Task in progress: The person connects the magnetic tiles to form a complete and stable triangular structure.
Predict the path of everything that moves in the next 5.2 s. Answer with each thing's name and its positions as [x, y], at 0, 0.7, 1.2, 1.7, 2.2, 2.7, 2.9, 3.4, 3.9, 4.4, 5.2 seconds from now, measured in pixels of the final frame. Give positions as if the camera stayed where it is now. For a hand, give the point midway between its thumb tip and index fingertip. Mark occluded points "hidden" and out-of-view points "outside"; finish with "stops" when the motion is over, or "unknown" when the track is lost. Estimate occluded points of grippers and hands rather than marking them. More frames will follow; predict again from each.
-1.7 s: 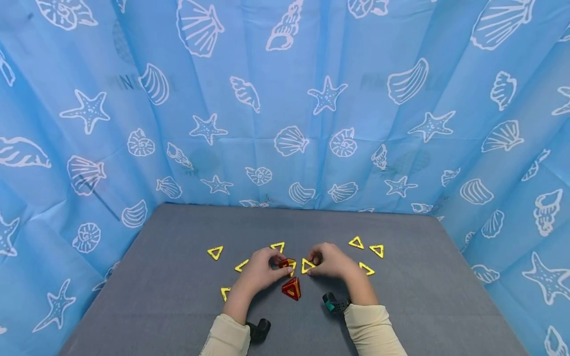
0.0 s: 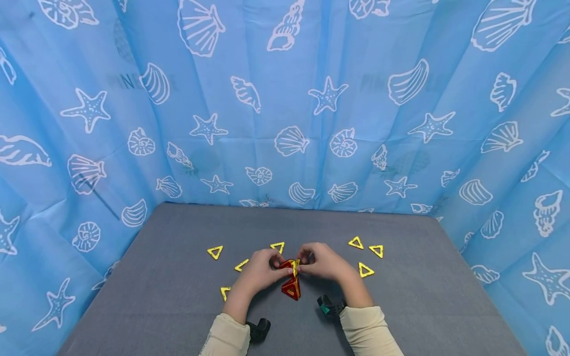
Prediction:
yellow and red triangle tile: [278, 247] [278, 247] [278, 247] [278, 247] [278, 247] [278, 247] [278, 247] [278, 247] [277, 248] [276, 251] [270, 255]
left hand: [294, 267] [293, 267] [292, 268] [294, 269] [293, 269] [280, 261] [271, 259] [249, 263] [249, 267] [251, 270] [256, 270]
right hand: [303, 265] [300, 266] [300, 266] [299, 266] [300, 266] [301, 263] [299, 259] [292, 245] [286, 246] [286, 252] [279, 257]

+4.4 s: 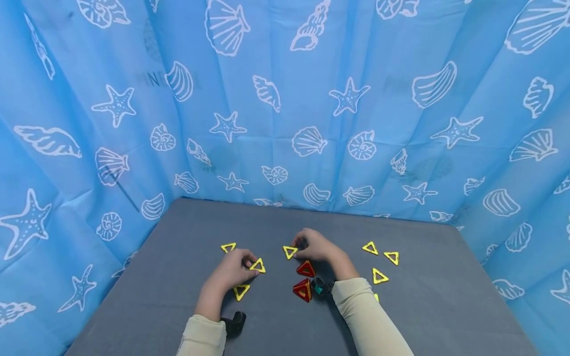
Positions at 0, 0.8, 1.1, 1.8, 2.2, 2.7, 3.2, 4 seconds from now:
yellow and red triangle tile: [258, 266] [263, 267] [268, 269] stops
yellow and red triangle tile: [289, 251] [283, 255] [280, 262] [280, 267] stops
left hand: [263, 269] [269, 269] [274, 271] [276, 273] [269, 264] [239, 248] [232, 247] [236, 254]
right hand: [299, 253] [292, 257] [287, 263] stops

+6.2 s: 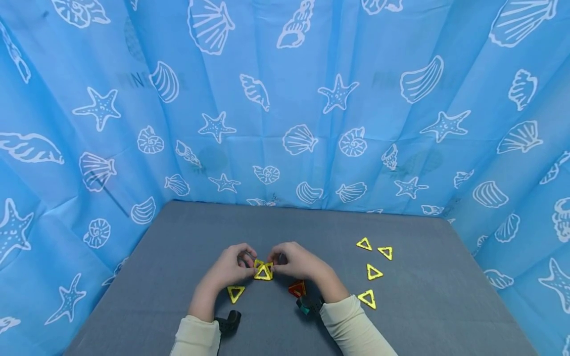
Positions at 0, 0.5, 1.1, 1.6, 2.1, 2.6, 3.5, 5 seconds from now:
yellow and red triangle tile: [236, 293] [236, 293] [236, 293] [236, 293] [236, 292] [237, 289] [249, 277] [262, 278]
left hand: [262, 265] [265, 269] [266, 267] [253, 270] [242, 288] [241, 291] [257, 278] [270, 268]

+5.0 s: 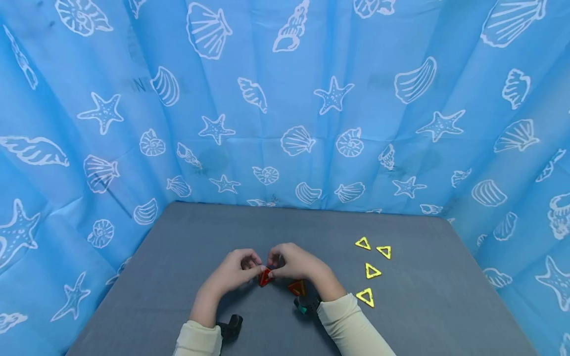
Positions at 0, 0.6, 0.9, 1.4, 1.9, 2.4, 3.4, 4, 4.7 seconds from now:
yellow and red triangle tile: [371, 271] [371, 271] [371, 271] [371, 271] [373, 270] [372, 270] [372, 277] [370, 282] [366, 287]
left hand: [269, 267] [293, 262] [319, 255] [370, 274] [375, 287] [375, 294] [366, 292] stops
right hand: [275, 272] [309, 257] [346, 248] [381, 264] [382, 268] [381, 270] [380, 276] [379, 281] [374, 286]

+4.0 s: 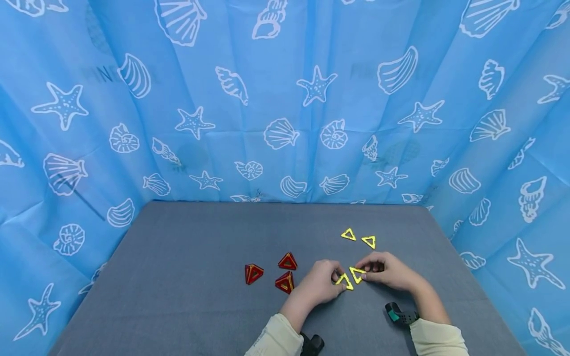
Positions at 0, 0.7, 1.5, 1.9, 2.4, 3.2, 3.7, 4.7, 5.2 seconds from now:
yellow and red triangle tile: [356, 274] [352, 279] [344, 274] [340, 274] stops
yellow and red triangle tile: [370, 241] [370, 241] [370, 241] [370, 241] [370, 241] [369, 241] [369, 243] [370, 251] [369, 262]
right hand: [365, 272] [361, 277] [354, 270] [350, 272] [358, 260] [373, 239] [375, 246] [374, 251] [372, 262]

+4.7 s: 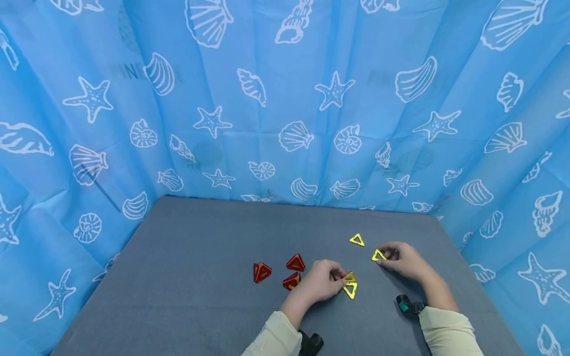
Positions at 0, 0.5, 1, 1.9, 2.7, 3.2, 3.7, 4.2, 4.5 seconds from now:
yellow and red triangle tile: [379, 256] [377, 267] [368, 285] [360, 291] [359, 287] [355, 284] stops
right hand: [383, 256] [381, 268] [372, 286] [363, 292] [362, 285] [360, 281] stops

